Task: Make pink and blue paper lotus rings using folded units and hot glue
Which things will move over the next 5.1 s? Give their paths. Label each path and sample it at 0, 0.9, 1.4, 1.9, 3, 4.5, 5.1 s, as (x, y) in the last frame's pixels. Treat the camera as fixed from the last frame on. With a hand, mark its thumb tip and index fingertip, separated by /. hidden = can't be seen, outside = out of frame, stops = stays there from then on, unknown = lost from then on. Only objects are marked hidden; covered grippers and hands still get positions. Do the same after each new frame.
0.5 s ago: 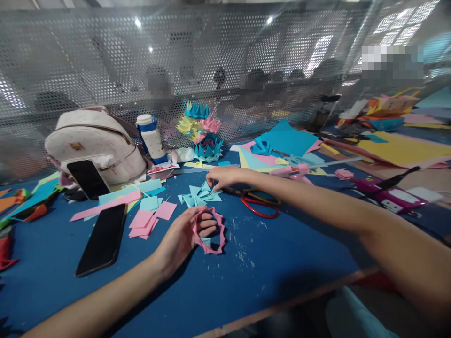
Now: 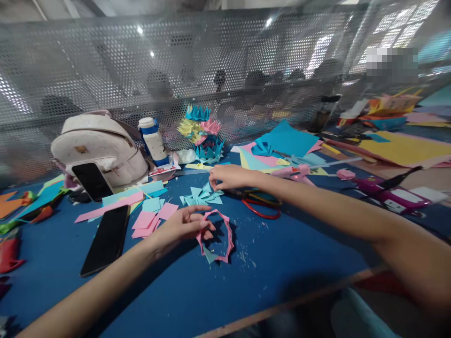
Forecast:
pink paper lotus ring: (216, 237) (212, 208) (200, 204) (202, 204) (205, 211) stops
pink hot glue gun: (296, 173) (297, 175) (287, 176) (248, 194) (238, 203) (237, 201) (251, 186)
left hand: (212, 221)/(213, 210) (209, 223)/(209, 228) (198, 217)/(204, 218) (198, 216)/(200, 219) stops
right hand: (216, 189)/(217, 190) (299, 183)/(301, 186) (282, 188)/(277, 183) (248, 205)/(248, 206) (242, 217)/(233, 210) (242, 213)/(245, 215) (256, 199)/(261, 199)

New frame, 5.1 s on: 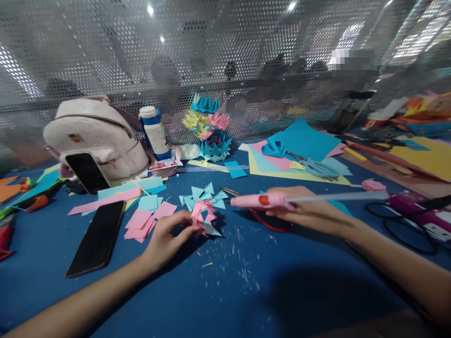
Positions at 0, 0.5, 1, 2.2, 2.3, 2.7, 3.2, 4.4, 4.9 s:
pink paper lotus ring: (204, 217) (203, 218) (204, 221) (202, 219) (203, 218) (203, 219) (203, 218) (208, 220) (219, 210)
pink hot glue gun: (266, 202) (320, 182) (325, 185) stops
light blue folded paper unit: hidden hidden hidden (216, 193) (217, 193) (217, 193) (221, 192) (217, 221) (216, 216)
left hand: (197, 223)/(199, 230) (197, 225)/(197, 230) (197, 227)/(198, 234) (199, 224)/(199, 227) (199, 224)/(199, 227) (199, 224)/(198, 227) (199, 224)/(198, 226) (198, 212)/(198, 216) (212, 236)/(202, 232)
right hand: (267, 210)/(272, 210) (314, 182)/(314, 193) (348, 197)/(351, 197) (221, 203)/(216, 191) (222, 202)/(216, 191) (223, 199)/(222, 195) (218, 196)/(220, 189) (215, 226)/(217, 218) (216, 218)/(222, 218)

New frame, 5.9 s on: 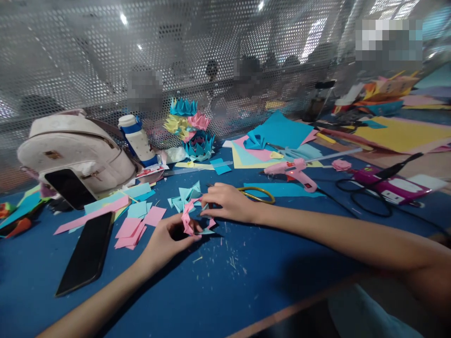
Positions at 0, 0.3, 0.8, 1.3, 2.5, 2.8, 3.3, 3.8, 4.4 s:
pink paper lotus ring: (197, 218) (195, 218) (192, 218) (189, 214) (187, 213) stops
light blue folded paper unit: (199, 204) (200, 211) (200, 226) (201, 220) (201, 213) (200, 216) (200, 211) stops
left hand: (201, 236)/(193, 236) (197, 233)/(190, 235) (193, 230)/(185, 229) (188, 218)/(176, 220) (188, 215)/(179, 218) (187, 214)/(179, 215) (186, 214)/(180, 214) (187, 215)/(179, 214) (187, 217)/(176, 217)
right hand: (200, 215)/(201, 208) (200, 219)/(204, 216) (199, 222)/(202, 221) (198, 219)/(202, 219) (194, 219)/(199, 222) (195, 228)/(195, 217) (194, 222)/(198, 220) (197, 222)/(195, 215) (197, 220)/(202, 216)

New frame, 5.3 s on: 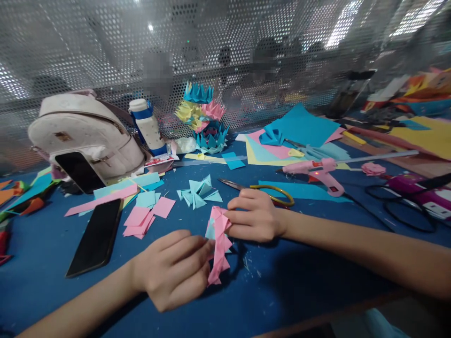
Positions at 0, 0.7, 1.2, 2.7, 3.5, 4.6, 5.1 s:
pink paper lotus ring: (219, 244) (219, 245) (224, 246) (226, 243) (205, 209) (218, 248) (217, 242)
light blue folded paper unit: (211, 230) (211, 232) (216, 235) (219, 233) (222, 218) (229, 239) (230, 239)
left hand: (205, 273)/(203, 269) (209, 267)/(207, 265) (216, 268)/(220, 261) (215, 264)/(221, 256) (204, 212)/(200, 220) (213, 261)/(216, 265) (211, 256)/(220, 254)
right hand: (223, 227)/(231, 228) (222, 229)/(231, 231) (229, 229)/(236, 233) (231, 233)/(232, 230) (228, 203)/(224, 196) (233, 237)/(238, 236) (233, 230)/(230, 232)

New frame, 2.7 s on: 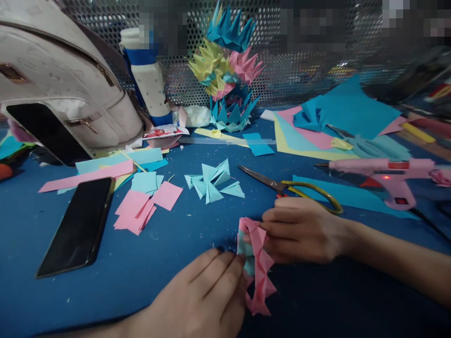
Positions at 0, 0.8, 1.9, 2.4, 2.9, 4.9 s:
pink paper lotus ring: (256, 265) (234, 218) (249, 274) (246, 263) (254, 272) (258, 276)
light blue folded paper unit: (245, 247) (259, 235) (264, 262) (264, 261) (270, 266) (249, 251)
left hand: (245, 299)/(247, 279) (233, 223)/(226, 234) (250, 308)/(244, 298) (243, 294)/(249, 281) (241, 305)/(239, 297) (247, 299)/(236, 298)
right hand: (265, 252)/(265, 246) (272, 214)/(265, 201) (269, 260)/(271, 253) (267, 247)/(259, 246) (314, 211)/(324, 206) unknown

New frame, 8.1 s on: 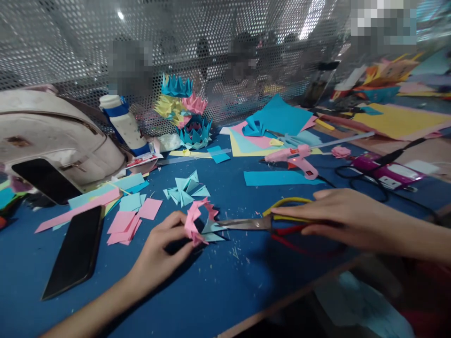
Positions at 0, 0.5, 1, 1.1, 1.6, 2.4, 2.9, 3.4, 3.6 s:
pink paper lotus ring: (202, 222) (180, 196) (196, 210) (198, 215) (208, 222) (212, 228) (206, 217) (196, 205) (195, 205)
pink hot glue gun: (294, 156) (294, 156) (294, 156) (294, 156) (294, 156) (294, 156) (294, 156) (248, 202) (233, 195)
scissors with red and yellow handles: (275, 223) (255, 186) stops
light blue folded paper unit: (212, 226) (188, 193) (202, 212) (204, 220) (216, 236) (217, 239) (212, 225) (202, 212) (201, 211)
left hand: (197, 237)/(205, 242) (168, 198)/(164, 207) (178, 212)/(176, 216) (181, 214)/(180, 217) (198, 224)/(200, 230) (205, 242)/(206, 242) (200, 233)/(202, 233) (191, 221)/(193, 222) (191, 220)/(192, 222)
right hand: (303, 221)/(276, 207) (269, 190)/(255, 177) (231, 232)/(215, 212) (224, 236)/(218, 226) (227, 225)/(225, 224) (300, 191)/(297, 197) (292, 163)/(303, 173) (248, 212)/(258, 208) (232, 206)/(235, 204)

